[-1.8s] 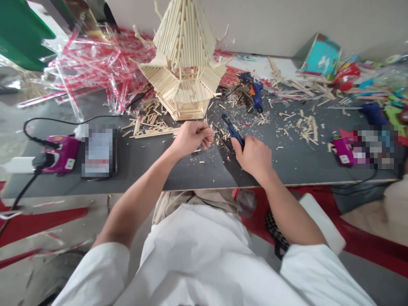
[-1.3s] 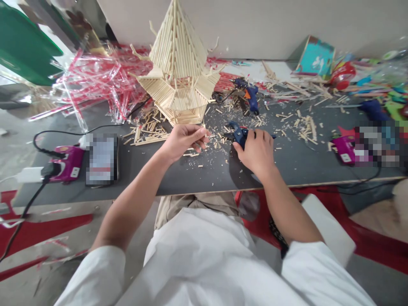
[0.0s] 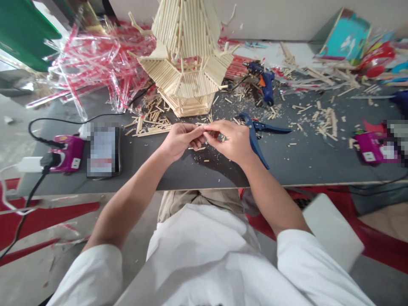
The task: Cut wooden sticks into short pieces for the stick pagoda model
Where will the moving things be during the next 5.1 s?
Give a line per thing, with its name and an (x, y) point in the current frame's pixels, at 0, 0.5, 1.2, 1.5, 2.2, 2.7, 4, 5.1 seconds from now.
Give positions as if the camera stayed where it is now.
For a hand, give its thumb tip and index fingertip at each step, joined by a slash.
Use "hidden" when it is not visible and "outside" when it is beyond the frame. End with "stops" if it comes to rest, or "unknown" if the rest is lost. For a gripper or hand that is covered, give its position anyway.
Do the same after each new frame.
short wooden stick: (203, 128) (203, 127) (203, 127) (205, 129) (207, 132) (206, 136) (208, 134) (209, 132)
left hand: (210, 128)/(204, 138) (210, 126)/(204, 137) (211, 127)/(205, 137) (212, 129)/(206, 139) (215, 137)/(206, 144) (208, 141)/(203, 149) (208, 139)/(206, 144) (196, 138)/(206, 138)
right hand: (206, 135)/(201, 130) (208, 133)/(204, 130) (209, 133)/(206, 134) (209, 135)/(207, 137) (209, 134)/(207, 131) (208, 137)/(210, 139) (207, 137)/(211, 136) (207, 134)/(209, 140)

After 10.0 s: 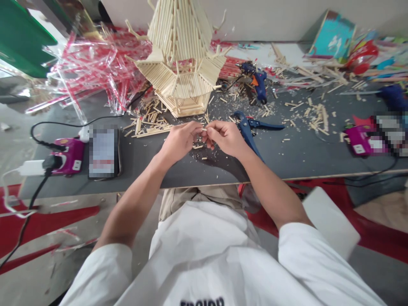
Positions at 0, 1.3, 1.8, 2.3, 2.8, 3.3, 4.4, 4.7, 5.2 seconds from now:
short wooden stick: (205, 128) (203, 129) (203, 122) (204, 123) (206, 126) (205, 131) (187, 136) (187, 136) (189, 129)
left hand: (191, 134)/(202, 132) (189, 134)/(202, 131) (208, 128)/(205, 125) (204, 124)/(201, 126) (201, 128)/(205, 128) (199, 132)/(204, 134) (189, 146)/(192, 147) (178, 135)/(183, 135) (186, 135)/(190, 138)
right hand: (205, 129)/(204, 137) (203, 132)/(204, 137) (210, 122)/(206, 127) (208, 125)/(209, 132) (207, 126)/(206, 128) (209, 132)/(207, 134) (209, 133)/(210, 137) (209, 132)/(208, 134) (210, 130)/(207, 132)

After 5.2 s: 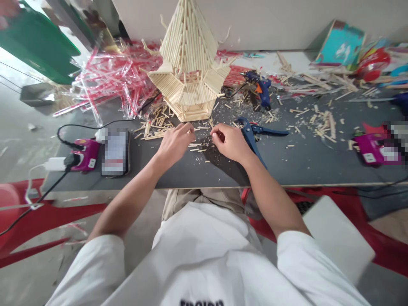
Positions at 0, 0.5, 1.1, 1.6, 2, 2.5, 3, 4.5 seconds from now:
blue cutting shears: (251, 131) (252, 135) (239, 136) (224, 137) stops
short wooden stick: (193, 133) (205, 131) (212, 124) stops
left hand: (191, 139)/(194, 142) (202, 132)/(209, 132) (217, 126)/(213, 126) (217, 123)/(210, 130) (216, 125)/(209, 130) (217, 125)/(212, 136) stops
right hand: (214, 135)/(211, 137) (245, 154)/(263, 127) (241, 142)/(238, 148) (229, 145)/(226, 149) (227, 146)/(224, 148) (226, 146)/(224, 147) (228, 146)/(224, 149) (229, 141)/(227, 158)

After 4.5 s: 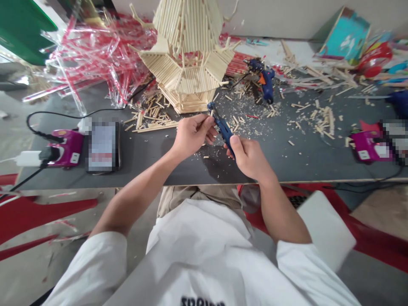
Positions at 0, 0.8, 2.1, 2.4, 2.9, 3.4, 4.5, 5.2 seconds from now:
blue cutting shears: (224, 130) (222, 129) (222, 127) (221, 128) (268, 113) (254, 127) stops
short wooden stick: (211, 115) (210, 114) (210, 113) (210, 114) (214, 124) (219, 125) stops
left hand: (218, 114)/(213, 129) (218, 112)/(210, 128) (215, 113)/(212, 127) (216, 115)/(211, 129) (221, 122)/(215, 135) (223, 125)/(219, 136) (206, 137)/(211, 140) (209, 136)/(211, 141)
right hand: (231, 136)/(228, 154) (229, 136)/(229, 154) (227, 135)/(226, 149) (227, 136)/(228, 147) (267, 123)/(267, 135) (247, 132)/(248, 124) (220, 128)/(217, 128) (222, 129)/(217, 130)

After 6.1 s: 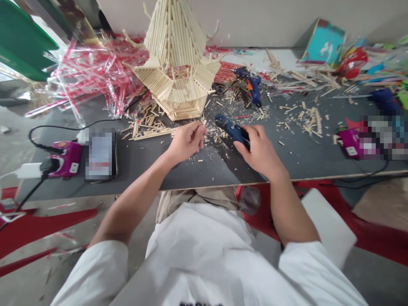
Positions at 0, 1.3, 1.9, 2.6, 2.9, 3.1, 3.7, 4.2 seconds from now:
blue cutting shears: (235, 133) (227, 136) (223, 130) (211, 137) (212, 136) (211, 136) (209, 136) (207, 136)
left hand: (205, 126)/(205, 137) (203, 128)/(198, 142) (204, 122)/(204, 128) (207, 123)/(200, 134) (207, 123)/(201, 133) (206, 123)/(201, 132) (205, 124)/(200, 133) (204, 125)/(198, 136)
right hand: (236, 143)/(240, 127) (224, 147)/(230, 126) (226, 140)/(227, 131) (216, 141)/(214, 148) (218, 139)/(214, 147) (216, 140)/(213, 147) (214, 141)/(216, 154) (211, 142)/(213, 152)

